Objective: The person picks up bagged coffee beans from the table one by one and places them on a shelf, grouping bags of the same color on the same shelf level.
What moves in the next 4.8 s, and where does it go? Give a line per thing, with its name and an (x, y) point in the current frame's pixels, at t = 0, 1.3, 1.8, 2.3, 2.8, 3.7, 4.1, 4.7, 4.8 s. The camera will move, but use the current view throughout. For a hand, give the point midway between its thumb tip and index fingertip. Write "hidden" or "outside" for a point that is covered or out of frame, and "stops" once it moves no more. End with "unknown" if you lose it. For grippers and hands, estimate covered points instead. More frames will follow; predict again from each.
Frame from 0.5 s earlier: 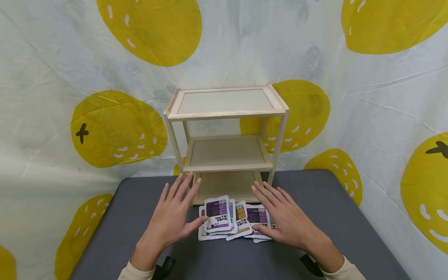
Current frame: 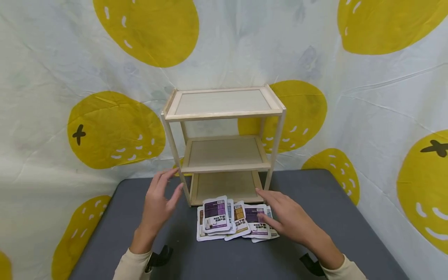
left hand: (184, 178) (182, 155) stops
right hand: (262, 205) (263, 205) (256, 204) (243, 202) (236, 203) (227, 204) (220, 212) stops

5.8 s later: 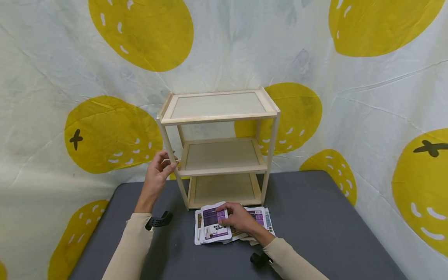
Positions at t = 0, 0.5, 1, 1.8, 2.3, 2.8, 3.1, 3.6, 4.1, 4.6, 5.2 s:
purple and white coffee bag: (216, 222) (218, 220) (216, 217) (217, 209) (218, 204) (221, 196) (223, 191) (228, 177) (227, 160) (229, 142) (235, 121)
right hand: (221, 218) (224, 215) (226, 211) (229, 205) (231, 200) (235, 190) (237, 185) (243, 172) (243, 156) (245, 136) (251, 116)

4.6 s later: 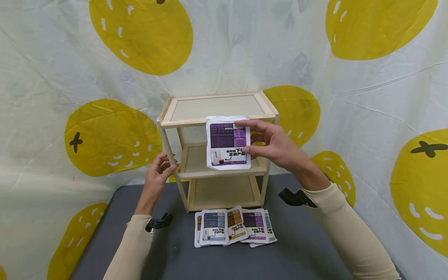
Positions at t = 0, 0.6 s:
purple and white coffee bag: (228, 143) (234, 122)
right hand: (244, 138) (250, 118)

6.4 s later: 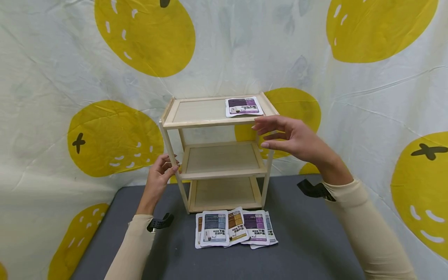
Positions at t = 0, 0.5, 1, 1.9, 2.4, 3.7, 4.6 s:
right hand: (264, 134) (255, 157) (249, 178) (253, 199) (255, 206) (256, 219) (254, 223)

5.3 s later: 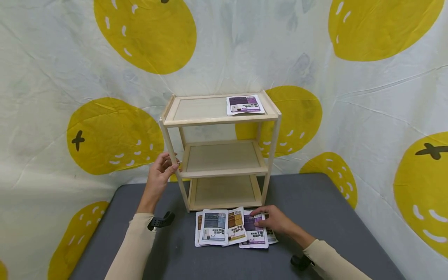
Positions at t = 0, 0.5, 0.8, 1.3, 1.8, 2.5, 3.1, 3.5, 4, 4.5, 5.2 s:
purple and white coffee bag: (253, 229) (253, 230) (258, 226) (257, 211) (249, 204) (245, 199) (241, 194) (238, 191) (232, 182) (225, 169) (220, 152)
right hand: (257, 222) (257, 223) (261, 218) (263, 205) (257, 197) (253, 193) (250, 188) (246, 185) (240, 176) (235, 162) (231, 144)

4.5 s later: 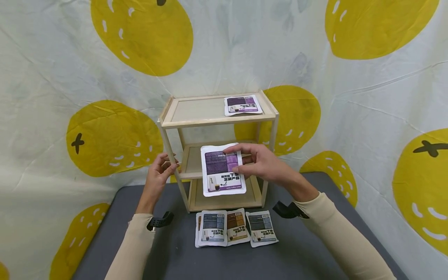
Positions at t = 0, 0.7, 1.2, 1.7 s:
purple and white coffee bag: (223, 170) (217, 153) (214, 142) (209, 133)
right hand: (233, 163) (228, 145) (225, 134) (220, 125)

